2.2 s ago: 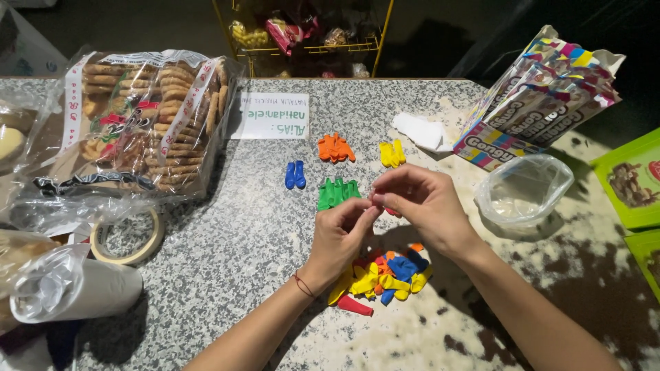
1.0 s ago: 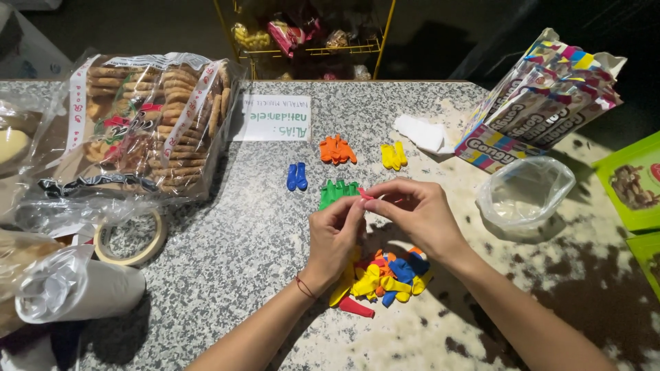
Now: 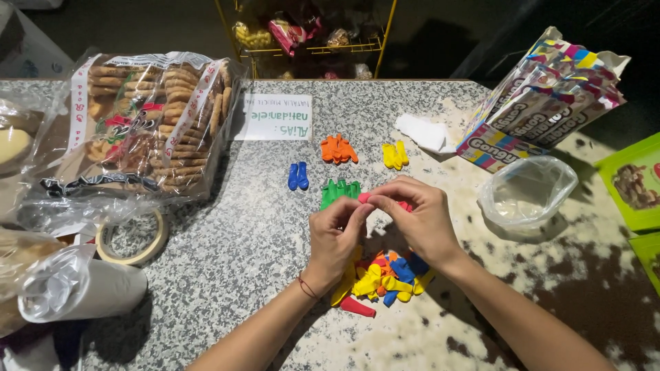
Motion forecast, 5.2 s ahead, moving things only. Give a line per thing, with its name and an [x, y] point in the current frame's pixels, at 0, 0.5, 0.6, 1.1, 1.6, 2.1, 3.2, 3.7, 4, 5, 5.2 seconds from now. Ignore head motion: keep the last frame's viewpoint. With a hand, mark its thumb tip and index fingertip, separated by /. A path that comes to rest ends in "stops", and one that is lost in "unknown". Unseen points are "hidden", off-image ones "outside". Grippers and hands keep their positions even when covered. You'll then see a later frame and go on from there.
red balloon: [364, 198] [368, 196] [368, 199] [387, 190] [393, 199] [395, 200] [394, 197] hidden hidden hidden hidden
orange balloon: hidden hidden hidden hidden hidden hidden [384, 232] [386, 208] [391, 208] [363, 194] [362, 191]
left hand: [370, 203]/[371, 215] [372, 206]/[371, 214] [377, 209]/[375, 217] [387, 215]/[388, 219] [381, 210]/[376, 214] [375, 207]/[374, 215] [376, 209]/[381, 214] [393, 222]/[393, 220] [389, 217]/[386, 218] [364, 194]/[365, 193] [362, 196]/[362, 195]
right hand: [368, 196]/[364, 196] [365, 196]/[363, 198] [368, 199]/[364, 202] [385, 198]/[384, 175] [397, 204]/[391, 184] [401, 198]/[397, 178] [395, 234]/[397, 234] [397, 193]/[397, 197] [388, 200]/[389, 203] [358, 219]/[358, 198] [365, 204]/[361, 194]

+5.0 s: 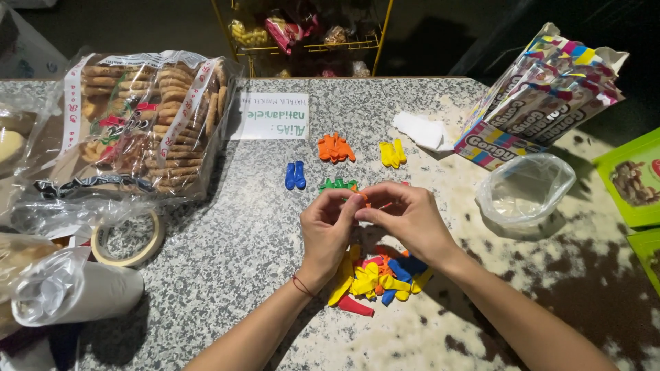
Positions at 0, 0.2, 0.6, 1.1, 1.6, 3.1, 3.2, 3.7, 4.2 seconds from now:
left hand: [361, 195]/[361, 193] [358, 197]/[359, 196] [358, 197]/[358, 198] [372, 205]/[371, 212] [363, 206]/[368, 223] [375, 213]/[368, 231] [374, 217]/[368, 232] [377, 215]/[369, 228] [374, 208]/[374, 204]
right hand: [354, 220]/[354, 199] [361, 204]/[358, 194] [364, 198]/[360, 194] [368, 201]/[360, 197] [368, 188]/[365, 189] [362, 209]/[359, 205] [364, 205]/[362, 202] [368, 201]/[366, 188] [369, 198]/[370, 186]

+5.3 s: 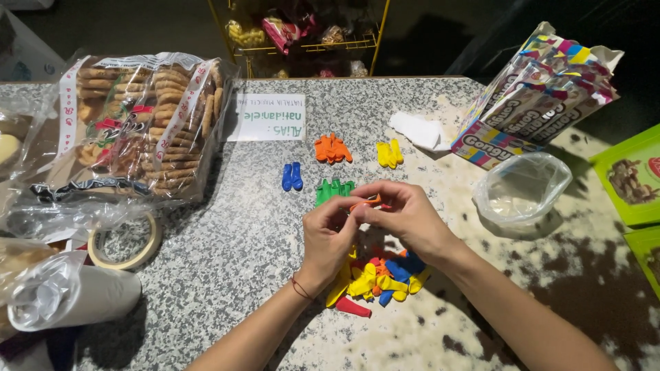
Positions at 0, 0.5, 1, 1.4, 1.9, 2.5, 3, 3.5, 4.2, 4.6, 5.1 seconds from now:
orange balloon: [369, 203] [380, 189] [366, 201] [387, 159] [330, 149] hidden hidden hidden hidden hidden hidden
orange balloon: hidden hidden hidden hidden hidden hidden [376, 265] [379, 199] [361, 195] [363, 196] [364, 200]
left hand: [365, 204]/[370, 204] [362, 203]/[367, 208] [362, 203]/[366, 209] [364, 208]/[368, 223] [366, 208]/[369, 233] [339, 192]/[355, 218] [339, 192]/[355, 218] [382, 217]/[379, 215] [363, 202]/[370, 210] [365, 204]/[372, 209] [366, 207]/[372, 214]
right hand: [349, 218]/[348, 198] [401, 160]/[391, 166] [368, 191]/[365, 197] [378, 149]/[380, 142] [325, 154]/[324, 143] [372, 197]/[370, 185] [371, 261]/[380, 260] [377, 201]/[376, 191] [364, 210]/[365, 195] [367, 201]/[363, 195] [368, 199]/[364, 196]

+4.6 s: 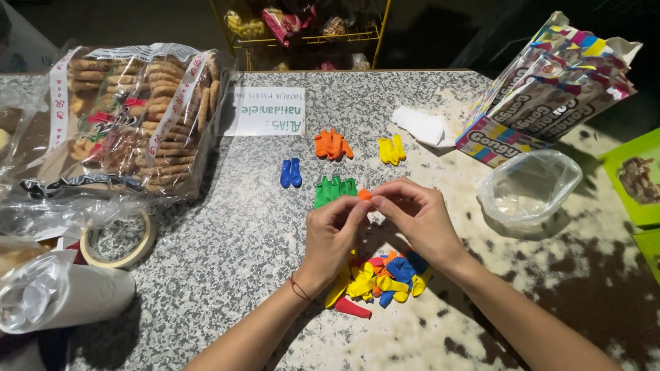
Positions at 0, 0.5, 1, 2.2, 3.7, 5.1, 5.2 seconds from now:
orange balloon: [365, 195] [365, 199] [369, 203] [372, 210] [319, 153] hidden hidden
left hand: [367, 202]/[374, 208] [368, 205]/[374, 213] [368, 207]/[370, 216] [378, 216]/[376, 232] [383, 213]/[376, 238] [331, 187]/[354, 212] [338, 190]/[361, 215]
right hand: [369, 200]/[365, 193] [370, 197]/[366, 194] [369, 199]/[368, 198] [375, 199]/[378, 191] [313, 152]/[305, 134] [358, 254]/[360, 248] [364, 247]/[361, 243]

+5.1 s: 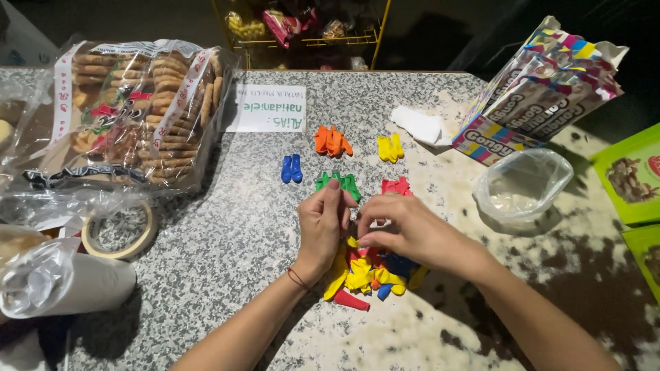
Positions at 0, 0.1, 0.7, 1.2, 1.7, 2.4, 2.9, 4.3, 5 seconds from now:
yellow balloon: [353, 243] [360, 243] [368, 200] [367, 197] [363, 193] [364, 189] [357, 189] [369, 189] [383, 145]
left hand: [333, 182]/[355, 206] [340, 185]/[361, 209] [384, 213]/[372, 219] [375, 203]/[371, 222] [362, 199]/[365, 224] [363, 203]/[370, 218] [366, 204]/[369, 223] [374, 206]/[375, 224] [359, 194]/[370, 216]
right hand: [359, 246]/[361, 240] [365, 239]/[363, 234] [374, 211]/[367, 200] [375, 202]/[368, 184] [364, 205]/[360, 195] [369, 182]/[364, 185] [364, 188]/[356, 194] [364, 187]/[366, 186] [379, 142]/[382, 133]

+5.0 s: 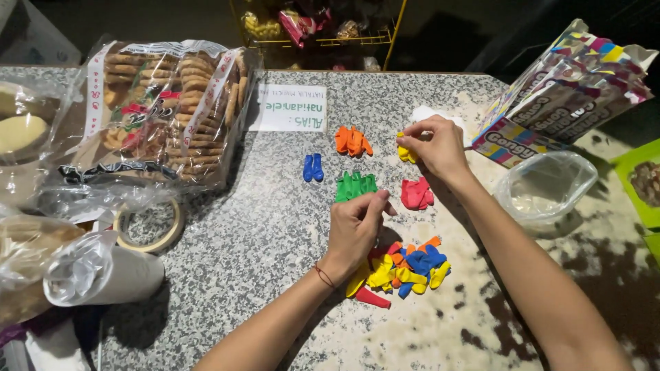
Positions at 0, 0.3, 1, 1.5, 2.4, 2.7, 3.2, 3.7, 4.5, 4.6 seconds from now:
red balloon: [393, 248] [393, 248] [389, 242] [405, 202] [386, 179] [381, 186] [382, 182] [383, 187] [417, 188] [436, 179]
left hand: [384, 193]/[394, 215] [378, 190]/[390, 213] [368, 188]/[383, 203] [402, 204]/[408, 187] [385, 192]/[380, 188] [391, 194]/[388, 183] [389, 194]/[387, 195] [390, 196]/[389, 199] [402, 213]/[405, 217] [409, 216]/[409, 221]
right hand: [399, 143]/[402, 133] [413, 151]/[413, 134] [394, 241]/[397, 239] [408, 203]/[401, 197] [385, 199]/[380, 192] [388, 194]/[383, 183] [391, 190]/[388, 185] [393, 185]/[388, 185] [434, 160]/[429, 153] [476, 138]/[467, 133]

